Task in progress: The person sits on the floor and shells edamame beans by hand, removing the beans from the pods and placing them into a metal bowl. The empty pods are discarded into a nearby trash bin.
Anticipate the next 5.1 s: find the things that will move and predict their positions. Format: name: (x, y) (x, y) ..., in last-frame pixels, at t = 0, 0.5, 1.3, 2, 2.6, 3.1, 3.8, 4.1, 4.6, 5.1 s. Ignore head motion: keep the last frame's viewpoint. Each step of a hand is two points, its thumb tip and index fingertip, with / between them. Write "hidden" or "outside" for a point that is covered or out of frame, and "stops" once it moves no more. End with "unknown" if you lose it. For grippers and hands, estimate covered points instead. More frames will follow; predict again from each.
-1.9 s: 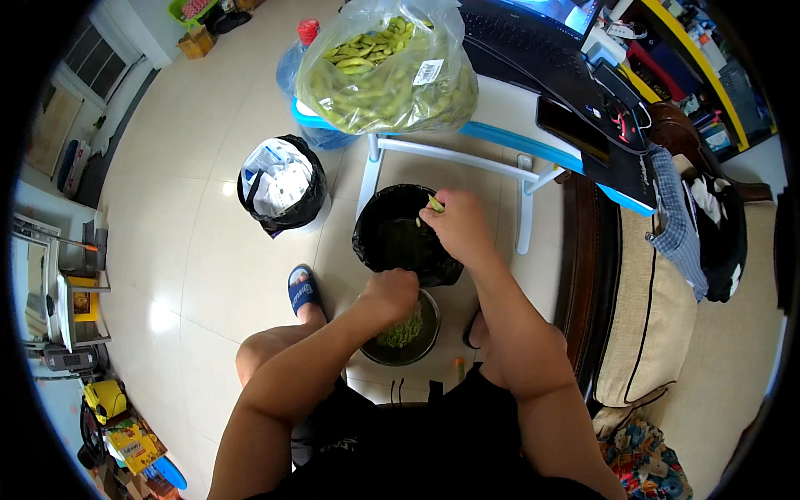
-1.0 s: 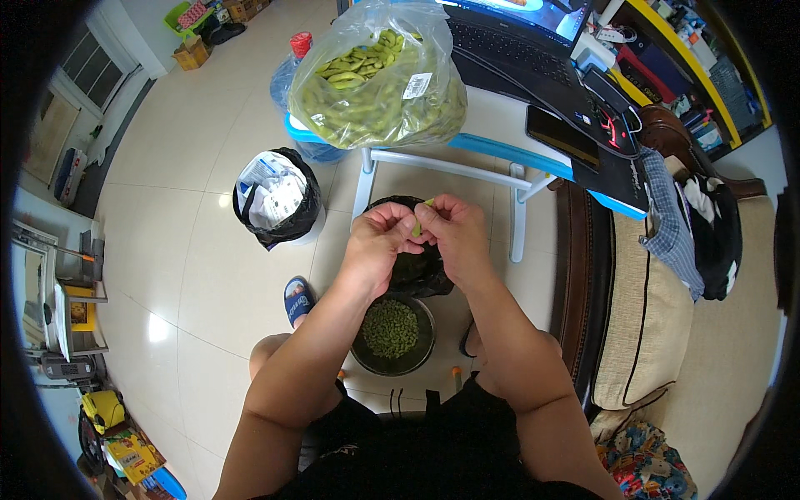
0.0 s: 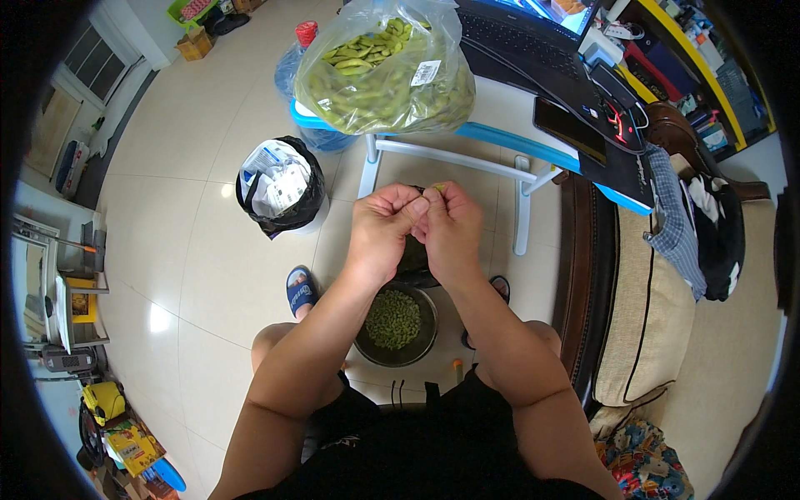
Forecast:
left hand: (423, 200)/(425, 206) (410, 192)/(419, 195) (399, 195)/(414, 198) (393, 318)/(391, 319) (429, 208)/(436, 211) (417, 197)/(422, 202) (403, 194)/(407, 199) (414, 198)/(415, 197) (418, 201)/(417, 198) (422, 205)/(426, 198)
right hand: (427, 190)/(423, 203) (438, 182)/(435, 191) (414, 207)/(418, 206) (421, 199)/(436, 208) (431, 190)/(409, 200) (458, 192)/(450, 190) (428, 196)/(420, 204) (426, 198)/(424, 206) (427, 196)/(425, 210) (435, 194)/(425, 204)

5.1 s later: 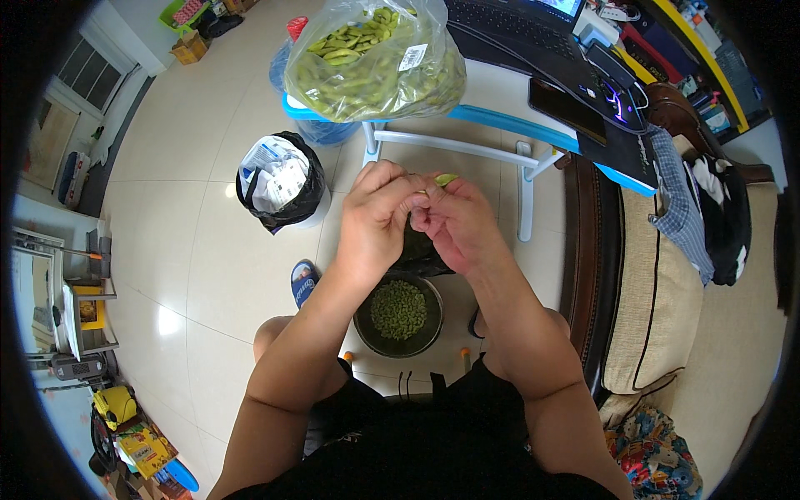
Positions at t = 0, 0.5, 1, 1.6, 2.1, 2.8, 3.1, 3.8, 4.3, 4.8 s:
green edamame pod: hidden hidden hidden hidden (406, 57) (412, 192) (416, 191) (412, 192) (409, 192) (405, 196)
left hand: (416, 190)/(419, 183) (394, 187)/(395, 185) (399, 316)/(400, 312) (415, 304)/(412, 300) (389, 226)/(391, 211) (406, 199)/(414, 201) (412, 198)/(419, 201) (408, 199)/(413, 208) (406, 197)/(410, 206) (402, 186)/(409, 199)
right hand: (429, 179)/(420, 190) (429, 181)/(423, 191) (420, 186)/(423, 170) (354, 52)/(366, 45) (407, 70)/(413, 61) (419, 196)/(416, 192) (422, 195)/(419, 194) (418, 199)/(418, 204) (409, 198)/(415, 202) (412, 188)/(414, 195)

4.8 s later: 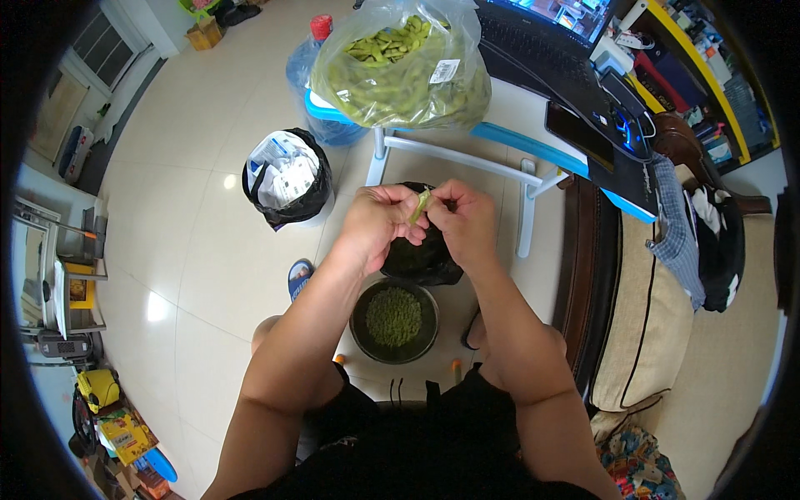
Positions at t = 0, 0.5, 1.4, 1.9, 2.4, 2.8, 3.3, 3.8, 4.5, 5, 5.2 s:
green edamame pod: (420, 206) (420, 210) (387, 186) (416, 193) (423, 192) (424, 223) hidden hidden hidden hidden hidden
green edamame pod: hidden hidden hidden hidden hidden hidden hidden hidden (410, 191) (437, 204) (438, 201)
left hand: (418, 196)/(424, 209) (423, 194)/(427, 207) (374, 169)/(394, 175) (401, 191)/(422, 190) (412, 199)/(422, 203) (408, 287)/(412, 287) (406, 315)/(404, 312) (416, 304)/(414, 302) (412, 198)/(424, 196) (434, 215)/(445, 216) (437, 211)/(445, 218)
right hand: (428, 199)/(428, 206) (425, 203)/(431, 209) (431, 206)/(438, 203) (419, 208)/(421, 205) (431, 208)/(440, 207) (446, 202)/(450, 194) (427, 90)/(430, 83) (386, 75)/(391, 63) (415, 215)/(428, 216) (442, 206)/(440, 199) (444, 205)/(440, 199)

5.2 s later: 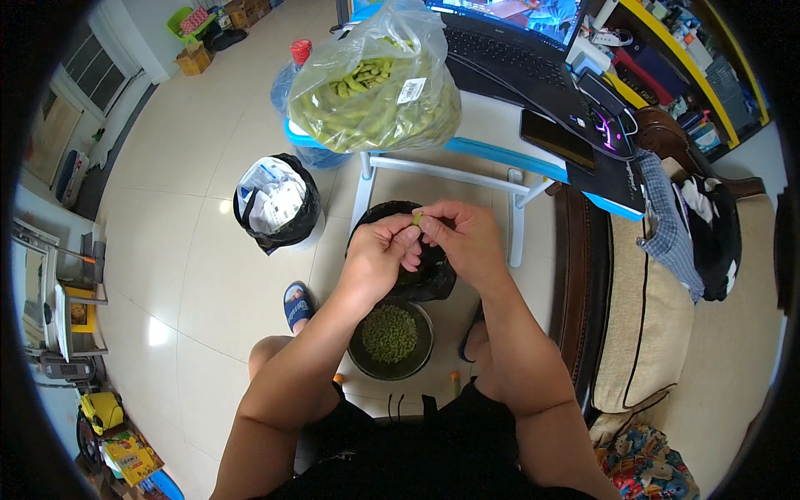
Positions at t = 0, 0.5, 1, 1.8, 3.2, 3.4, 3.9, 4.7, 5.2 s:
green edamame pod: (416, 219) (411, 219) (408, 221) (402, 231) (392, 213) (394, 211) (397, 215) (401, 218) (405, 209)
left hand: (416, 229)/(425, 234) (410, 225)/(414, 238) (406, 224)/(411, 240) (402, 213)/(413, 227) (387, 202)/(396, 212) (385, 199)/(396, 206) (395, 206)/(399, 219) (403, 215)/(410, 223) (401, 203)/(408, 208)
right hand: (422, 222)/(419, 216) (415, 224)/(411, 224) (409, 225)/(412, 229) (402, 224)/(414, 227) (395, 230)/(398, 221) (409, 223)/(406, 217) (396, 229)/(408, 221) (416, 214)/(416, 224) (417, 206)/(419, 213)

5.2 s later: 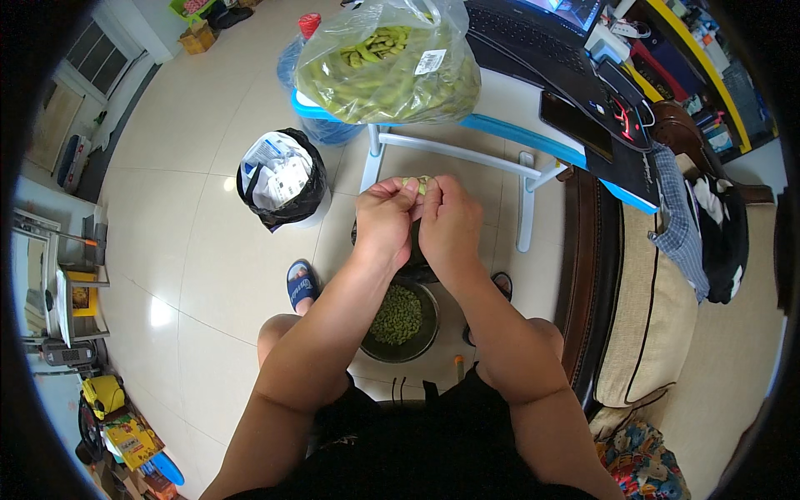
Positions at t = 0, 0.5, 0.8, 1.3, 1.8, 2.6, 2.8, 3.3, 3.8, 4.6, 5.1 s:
green edamame pod: (418, 186) (412, 181) (409, 182) (400, 184) (402, 187) (407, 190) (411, 186) (412, 186) (415, 185) (425, 203) (422, 191)
left hand: (413, 179)/(421, 184) (406, 176)/(412, 179) (396, 171)/(405, 172) (389, 171)/(403, 174) (398, 178)/(411, 178) (405, 185)/(422, 185) (408, 188)/(421, 185) (410, 190)/(419, 189) (404, 185)/(410, 194) (415, 184)/(419, 196) (424, 196)/(430, 194)
right hand: (430, 184)/(432, 190) (422, 180)/(428, 175) (431, 174)/(435, 172) (426, 190)/(429, 197) (413, 209)/(417, 200) (419, 199)/(425, 200) (424, 195)/(432, 200) (427, 192)/(436, 198) (433, 194)/(440, 199) (430, 196)/(428, 206) (437, 190)/(434, 199)

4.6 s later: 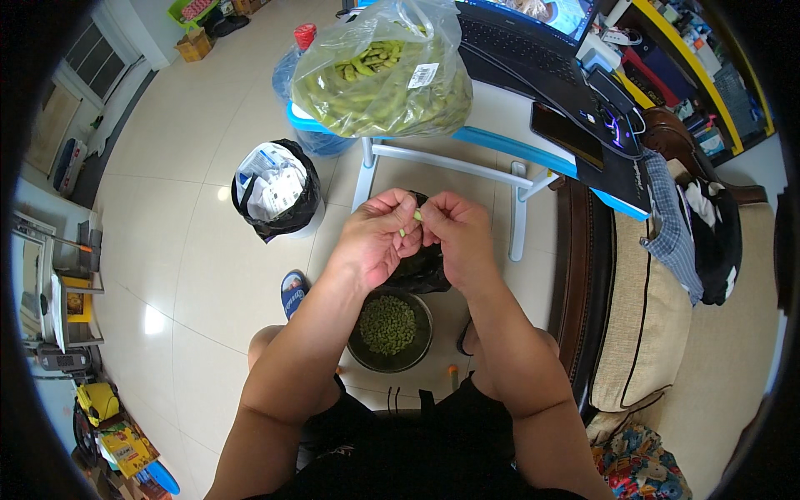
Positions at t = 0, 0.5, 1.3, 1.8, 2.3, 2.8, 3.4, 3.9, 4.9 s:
green edamame pod: hidden hidden hidden hidden hidden hidden hidden (367, 43) (410, 207)
left hand: (407, 196)/(411, 208) (416, 208)/(422, 206) (408, 200)/(415, 207) (414, 208)/(419, 211) (406, 231)/(419, 208) (412, 288)/(412, 293) (385, 329)/(380, 327) (424, 323)/(421, 317) (404, 210)/(409, 209)
right hand: (422, 208)/(420, 218) (429, 202)/(426, 211) (423, 207)/(422, 213) (429, 202)/(423, 213) (432, 200)/(430, 202) (431, 200)/(432, 200) (406, 106)/(404, 100) (376, 41)/(381, 36) (419, 210)/(417, 207)

